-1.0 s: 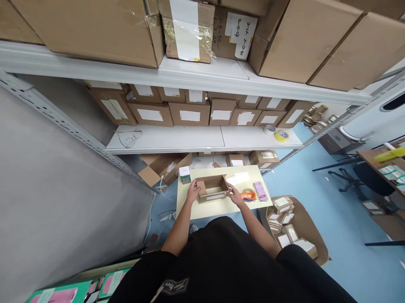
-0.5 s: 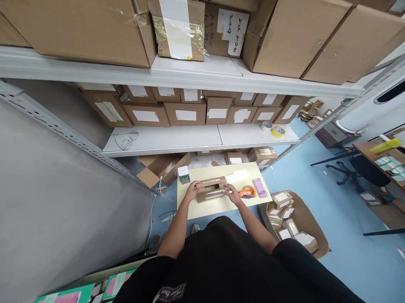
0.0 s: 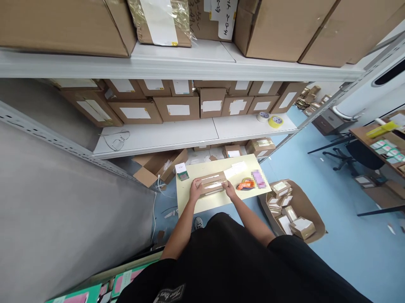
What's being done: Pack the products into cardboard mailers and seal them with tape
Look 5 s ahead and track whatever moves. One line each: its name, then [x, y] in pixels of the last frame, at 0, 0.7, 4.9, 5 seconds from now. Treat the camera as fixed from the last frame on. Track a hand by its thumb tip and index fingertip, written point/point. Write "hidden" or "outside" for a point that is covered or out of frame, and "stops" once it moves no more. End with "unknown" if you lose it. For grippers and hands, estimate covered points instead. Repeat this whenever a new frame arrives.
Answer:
brown cardboard mailer box: [212, 183] [210, 183] [217, 191] [216, 192]
left hand: [201, 183]/[200, 180] [198, 183]/[198, 180] [220, 183]/[220, 174] [220, 182]/[220, 175]

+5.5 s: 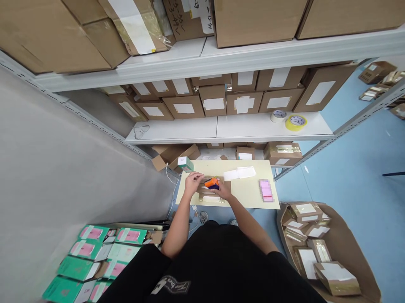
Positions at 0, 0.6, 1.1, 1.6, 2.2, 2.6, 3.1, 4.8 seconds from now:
orange tape dispenser: [213, 183] [205, 181] [198, 179] [194, 181] [192, 181] [193, 182] [192, 182] [233, 183]
left hand: [203, 176]/[204, 176] [199, 175]/[199, 175] [190, 174]/[192, 176] [192, 182]/[193, 185] [192, 183]/[193, 185] [194, 183]/[195, 186] [194, 187]/[193, 182] [196, 182]/[196, 176]

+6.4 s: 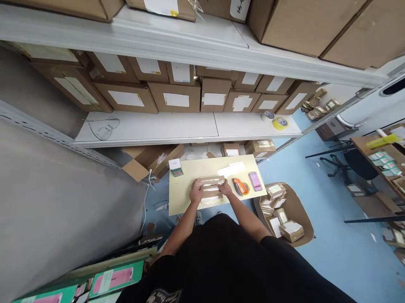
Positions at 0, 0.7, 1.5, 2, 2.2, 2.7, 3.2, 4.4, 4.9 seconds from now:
brown cardboard mailer box: [212, 188] [205, 177] [209, 177] [211, 179] [211, 178] [212, 177] [210, 181] [209, 180] [212, 202]
left hand: [203, 185]/[199, 178] [192, 178]/[188, 173] [198, 190]/[193, 180] [204, 195]/[197, 184] [203, 195]/[195, 183] [205, 182]/[205, 184] [203, 194]/[206, 184] [200, 195]/[200, 193] [208, 224]/[208, 221]
right hand: [217, 184]/[223, 180] [222, 175]/[222, 175] [223, 187]/[223, 176] [222, 193]/[221, 183] [224, 195]/[222, 184] [223, 178]/[220, 176] [216, 186]/[215, 170] [215, 187]/[214, 171] [214, 201]/[207, 189]

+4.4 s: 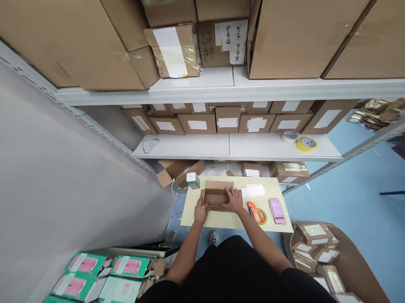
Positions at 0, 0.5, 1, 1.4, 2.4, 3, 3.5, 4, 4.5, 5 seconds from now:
brown cardboard mailer box: [218, 197] [213, 219] [184, 276] outside outside outside outside outside outside outside
left hand: [208, 210]/[208, 208] [208, 242]/[208, 239] outside outside outside outside outside outside outside outside
right hand: [223, 205]/[226, 188] [215, 219]/[210, 204] [187, 272]/[175, 258] outside outside outside outside outside outside outside

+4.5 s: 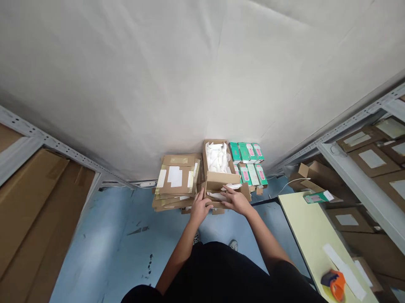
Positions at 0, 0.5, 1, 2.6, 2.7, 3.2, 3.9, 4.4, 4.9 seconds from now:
brown cardboard mailer box: [223, 191] [271, 200] [337, 234] [335, 213] [335, 213] [335, 213] [335, 213] [332, 216] [332, 224]
green and white product box: [318, 197] [318, 197] [318, 197] [313, 187] [312, 186] [328, 186] [324, 217] [317, 219] [315, 224]
bunch of small white packets: [223, 194] [296, 209] [388, 251] [373, 189] [373, 189] [373, 189] hidden hidden hidden
left hand: [211, 206]/[212, 204] [253, 210]/[254, 208] [307, 228]/[308, 227] [317, 188]/[323, 178] [313, 184]/[319, 181] [330, 178]/[330, 173] [324, 209]/[327, 204] [309, 213]/[312, 212] [306, 222]/[305, 222]
right hand: [224, 202]/[220, 194] [283, 209]/[285, 196] [349, 248]/[361, 241] unknown

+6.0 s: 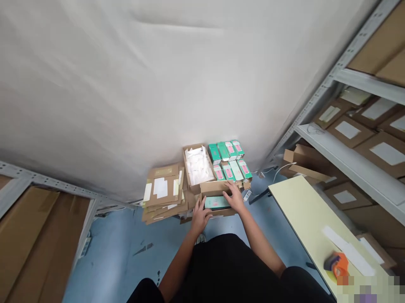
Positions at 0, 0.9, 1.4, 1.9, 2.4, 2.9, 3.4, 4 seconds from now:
brown cardboard mailer box: [219, 199] [193, 196] [193, 196] [193, 195] [194, 191] [257, 198] [323, 226] [336, 200]
green and white product box: [217, 202] [195, 198] [195, 198] [194, 197] [195, 194] [254, 201] [315, 227] [329, 203]
small white packet: hidden hidden [201, 161] [193, 183] [192, 200] hidden hidden hidden
left hand: [211, 214]/[212, 214] [187, 213]/[189, 212] [185, 212]/[188, 212] [186, 208]/[189, 209] [188, 206]/[192, 206] [240, 208]/[241, 209] [295, 225]/[294, 226] [309, 200]/[310, 202]
right hand: [225, 192]/[224, 184] [200, 176]/[202, 173] [201, 163]/[200, 162] [195, 183]/[193, 182] [205, 196]/[200, 187] [274, 210]/[274, 198] [341, 244]/[352, 234] [350, 221]/[364, 215]

